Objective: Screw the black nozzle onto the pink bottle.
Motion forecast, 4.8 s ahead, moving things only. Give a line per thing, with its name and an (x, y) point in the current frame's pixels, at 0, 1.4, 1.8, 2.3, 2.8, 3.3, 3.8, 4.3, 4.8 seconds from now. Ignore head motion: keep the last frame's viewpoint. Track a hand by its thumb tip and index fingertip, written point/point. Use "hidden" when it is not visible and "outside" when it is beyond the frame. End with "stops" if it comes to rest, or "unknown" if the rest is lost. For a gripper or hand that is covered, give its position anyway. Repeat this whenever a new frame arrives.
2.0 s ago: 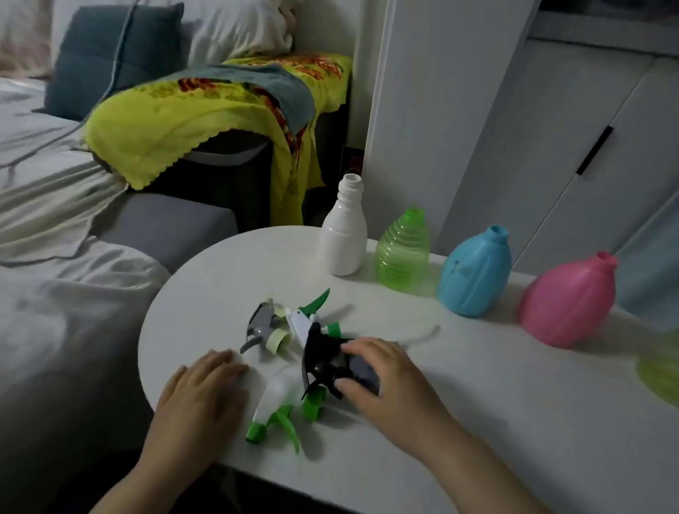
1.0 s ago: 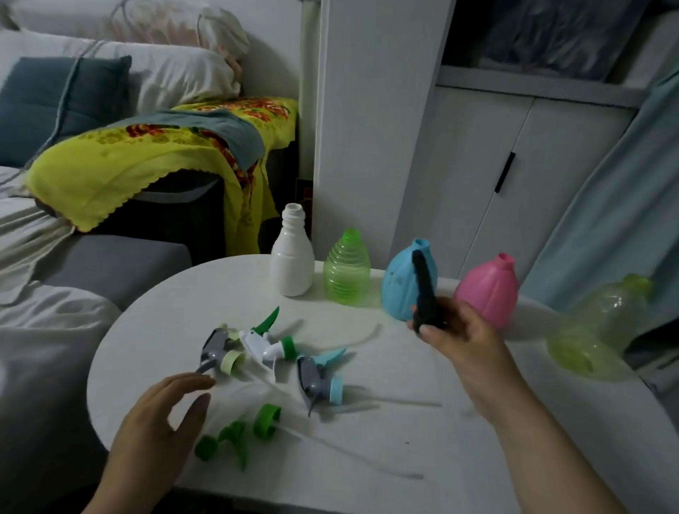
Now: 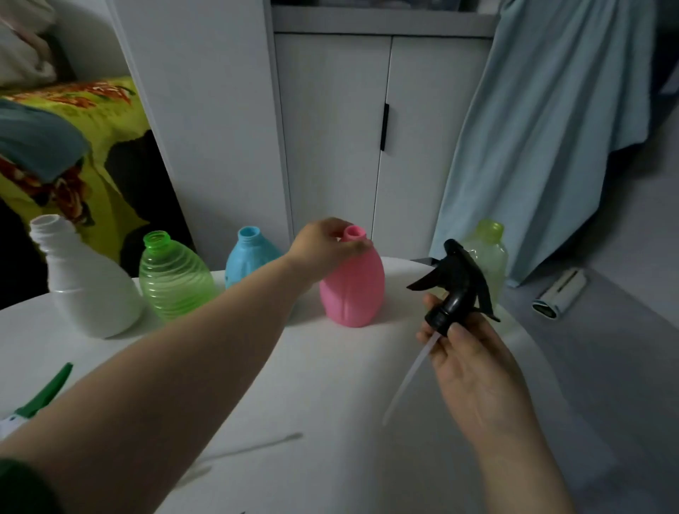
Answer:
black spray nozzle: (458, 283) (340, 220) (292, 266) (301, 269) (311, 272) (306, 288) (277, 286) (281, 269) (299, 270)
pink bottle: (352, 281) (305, 359) (303, 367) stops
left hand: (367, 237)/(361, 224) (313, 358)/(296, 303) (312, 367)/(296, 303) (308, 375)/(299, 307) (306, 379)/(303, 308) (299, 376)/(301, 309) (302, 376)/(305, 318) (299, 377)/(293, 318) (299, 383)/(294, 319)
right hand: (448, 330)/(437, 304) (314, 265)/(325, 239) (285, 316)/(283, 291) (293, 310)/(285, 288) (282, 314)/(287, 296) (296, 315)/(289, 296) (294, 312)/(297, 278) (289, 316)/(289, 291) (283, 315)/(295, 295)

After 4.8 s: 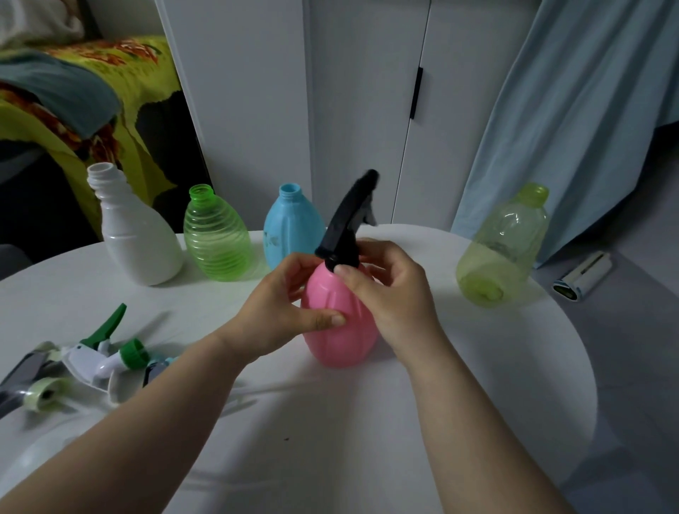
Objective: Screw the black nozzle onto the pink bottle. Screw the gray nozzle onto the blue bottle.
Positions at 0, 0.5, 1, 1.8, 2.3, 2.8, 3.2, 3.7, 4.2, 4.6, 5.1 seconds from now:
black spray nozzle: (348, 220) (354, 219) (357, 221) (361, 227) (379, 214) (412, 165) stops
pink bottle: (339, 316) (338, 315) (342, 315) (339, 316) (352, 314) (387, 248) (393, 247) (385, 252) stops
gray spray nozzle with blue trigger: (157, 369) (157, 369) (157, 369) (157, 369) (157, 369) (157, 369) (157, 369) (157, 369) (157, 369) (166, 376) (296, 254)
left hand: (343, 327)/(335, 271) (348, 326)/(332, 269) (338, 331)/(335, 266) (341, 332)/(336, 265) (325, 314)/(304, 262) (307, 325)/(310, 295) (299, 322)/(308, 300) (210, 347)/(223, 322) (2, 412)/(17, 391) (23, 408)/(33, 384) (50, 402)/(65, 364)
right hand: (329, 264)/(342, 245) (327, 265)/(335, 242) (328, 264)/(326, 244) (328, 261)/(333, 241) (337, 250)/(352, 239) (391, 195)/(394, 177) (385, 210)/(399, 189) (411, 214)/(434, 189) (196, 355)/(203, 310) (179, 382)/(185, 356) (313, 284)/(292, 268)

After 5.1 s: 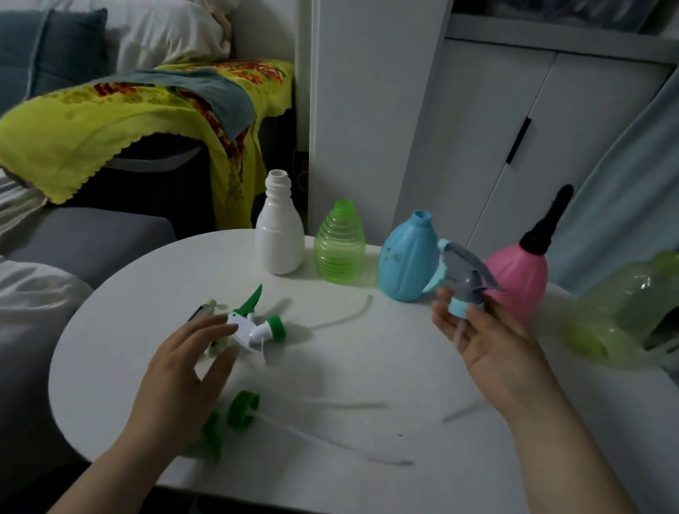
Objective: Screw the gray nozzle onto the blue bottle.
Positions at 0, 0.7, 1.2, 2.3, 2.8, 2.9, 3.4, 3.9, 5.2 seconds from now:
gray spray nozzle with blue trigger: (463, 277) (596, 294) (631, 279) (552, 205) (433, 253) (427, 252) (419, 259) (416, 262) (422, 276)
blue bottle: (408, 258) (408, 258) (415, 269) (398, 343) stops
left hand: (234, 352)/(244, 326) (442, 232)/(408, 190) (430, 235)/(429, 222) (417, 349)/(403, 296) (416, 350)/(399, 295) stops
right hand: (457, 304)/(449, 288) (564, 311)/(560, 290) (591, 306)/(596, 296) (503, 235)/(520, 219) (407, 297)/(414, 273) (404, 296)/(410, 273) (382, 296)/(404, 279) (404, 264)/(402, 242) (417, 290)/(388, 258)

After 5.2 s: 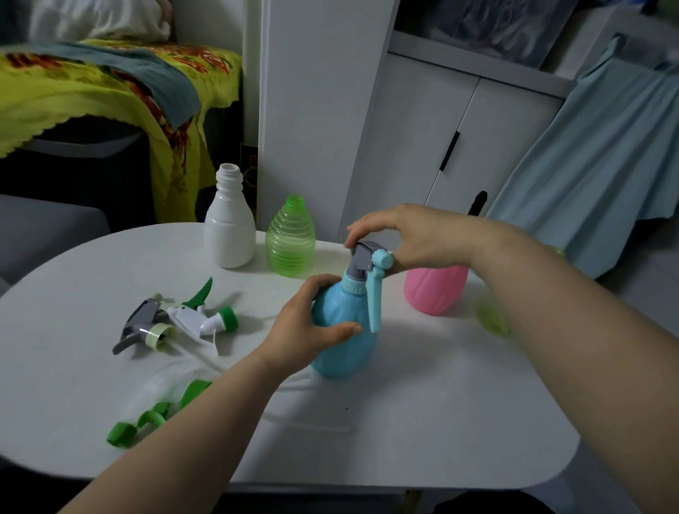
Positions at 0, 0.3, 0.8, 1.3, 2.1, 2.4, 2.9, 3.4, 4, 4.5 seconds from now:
gray spray nozzle with blue trigger: (366, 264) (348, 257) (346, 239) (357, 249) (383, 267) (386, 268) (364, 255) (366, 248) (374, 249) (375, 248)
left hand: (358, 328)/(343, 283) (360, 327)/(347, 282) (361, 327)/(345, 284) (364, 329)/(348, 288) stops
right hand: (362, 277)/(337, 249) (345, 273)/(363, 259) (336, 248)/(364, 250) (377, 256)/(321, 229) (366, 207)/(362, 232) (382, 291)/(364, 259) (347, 283)/(366, 269) (347, 290)/(363, 262) (355, 289)/(357, 265) (347, 285)/(353, 267)

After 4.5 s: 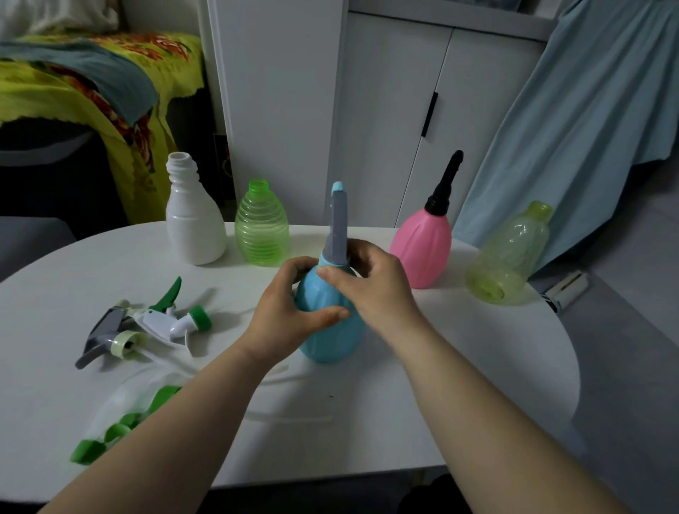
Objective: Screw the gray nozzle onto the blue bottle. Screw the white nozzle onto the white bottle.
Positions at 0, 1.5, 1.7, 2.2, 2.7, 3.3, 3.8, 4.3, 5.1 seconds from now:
gray spray nozzle with blue trigger: (337, 225) (357, 168) stops
blue bottle: (331, 313) (345, 237) (346, 237) (335, 233) stops
translucent white spray nozzle with green trigger: (123, 408) (123, 408) (123, 408) (123, 408) (123, 408) (106, 429) (250, 251) (303, 190) (316, 183)
left hand: (344, 310)/(323, 264) (317, 355)/(309, 313) (317, 349)/(307, 312) (205, 306)/(220, 285) (93, 372)/(102, 350) (89, 366)/(100, 348) (91, 344)/(91, 323) (181, 208)/(129, 176) (197, 168)/(188, 154)
right hand: (314, 268)/(317, 248) (342, 191)/(348, 180) (346, 198)/(358, 180) (328, 237)/(338, 216) (136, 408)/(161, 368) (133, 431)/(167, 414) (262, 263)/(258, 266) (300, 225)/(290, 208) (319, 210)/(309, 204)

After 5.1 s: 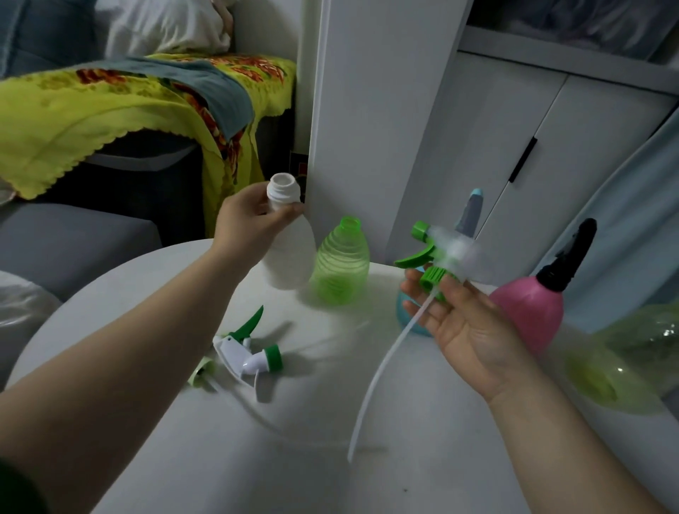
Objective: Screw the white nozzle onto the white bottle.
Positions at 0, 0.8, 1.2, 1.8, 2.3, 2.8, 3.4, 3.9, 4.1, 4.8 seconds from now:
translucent white spray nozzle with green trigger: (449, 252) outside (420, 248) (389, 266) (391, 270) (389, 269) (384, 269) (378, 269) (396, 269) (394, 272)
white bottle: (287, 237) (361, 373) (358, 368) stops
left hand: (300, 203)/(293, 187) (391, 349)/(389, 310) (381, 364)/(378, 322) (377, 381)/(359, 334) stops
right hand: (442, 279)/(424, 266) (592, 189)/(616, 181) (382, 300)/(381, 250) (362, 321)/(358, 278) (363, 329)/(372, 278) (349, 317)/(383, 275) (340, 300)/(372, 269) (356, 312)/(387, 291) (365, 308)/(375, 272) (375, 304)/(394, 303)

